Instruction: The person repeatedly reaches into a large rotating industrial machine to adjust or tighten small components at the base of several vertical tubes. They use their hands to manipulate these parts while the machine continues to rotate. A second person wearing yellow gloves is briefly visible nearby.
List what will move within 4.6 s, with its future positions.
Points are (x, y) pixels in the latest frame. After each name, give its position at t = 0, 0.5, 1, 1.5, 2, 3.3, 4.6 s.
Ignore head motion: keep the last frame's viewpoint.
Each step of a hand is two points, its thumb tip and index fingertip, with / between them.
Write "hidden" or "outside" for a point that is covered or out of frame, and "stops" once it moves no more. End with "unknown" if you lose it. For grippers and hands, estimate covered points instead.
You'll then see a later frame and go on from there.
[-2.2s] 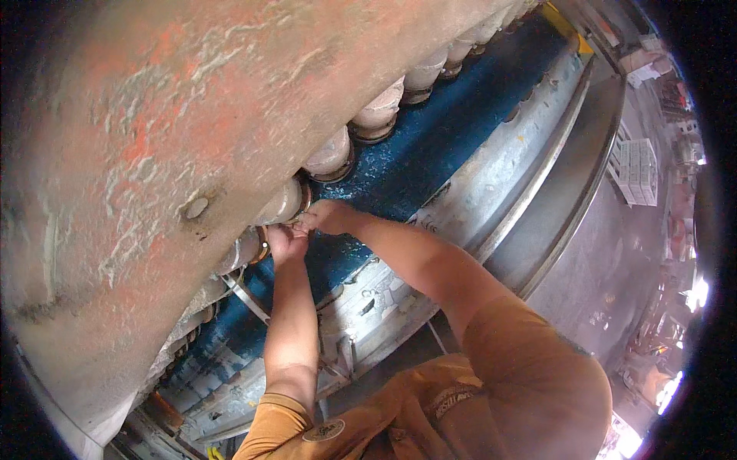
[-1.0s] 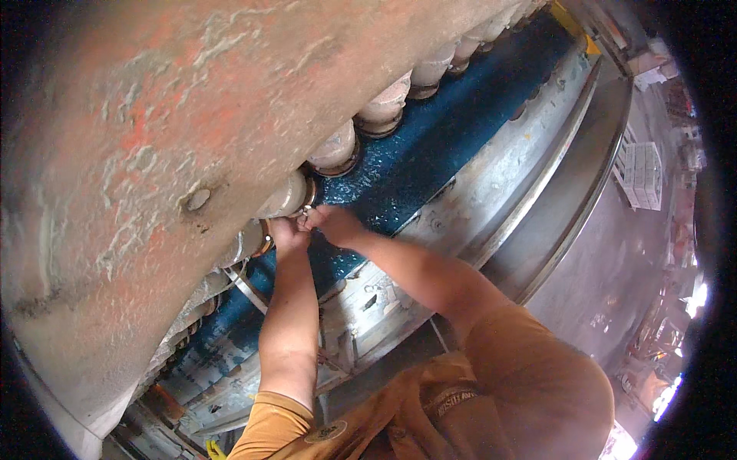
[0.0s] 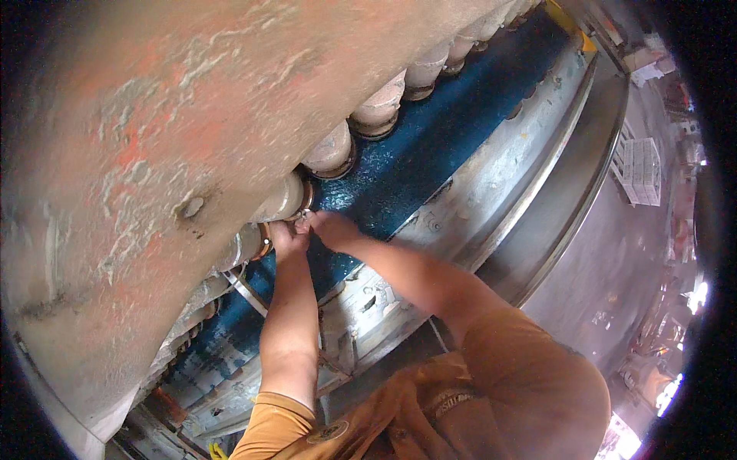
right hand: (312, 222)/(309, 217) (302, 221)/(308, 217) (297, 225)/(300, 222) (301, 221)/(305, 219) (298, 226)/(298, 224) (299, 222)/(305, 221) (305, 222)/(310, 224)

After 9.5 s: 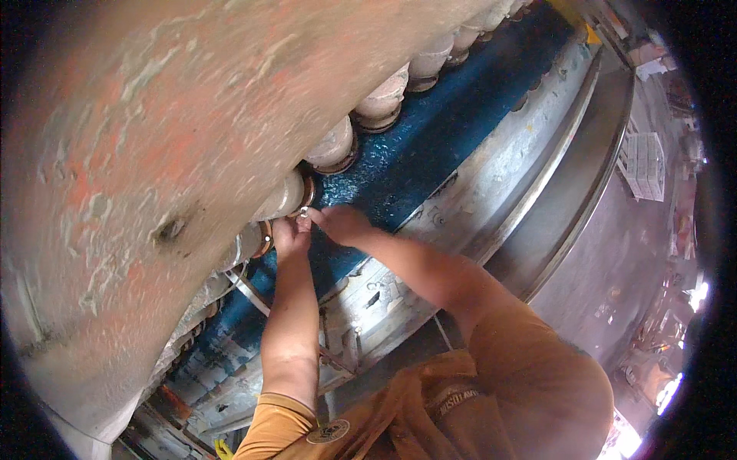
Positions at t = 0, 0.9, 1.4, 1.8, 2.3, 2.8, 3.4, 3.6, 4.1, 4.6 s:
right hand: (317, 219)/(322, 217) (318, 220)/(325, 218) (307, 225)/(312, 228) (323, 216)/(325, 215) (303, 223)/(310, 224) (318, 217)/(320, 213) (316, 216)/(312, 210) (308, 234)/(305, 227) (322, 207)/(316, 204) (313, 244)/(306, 231)

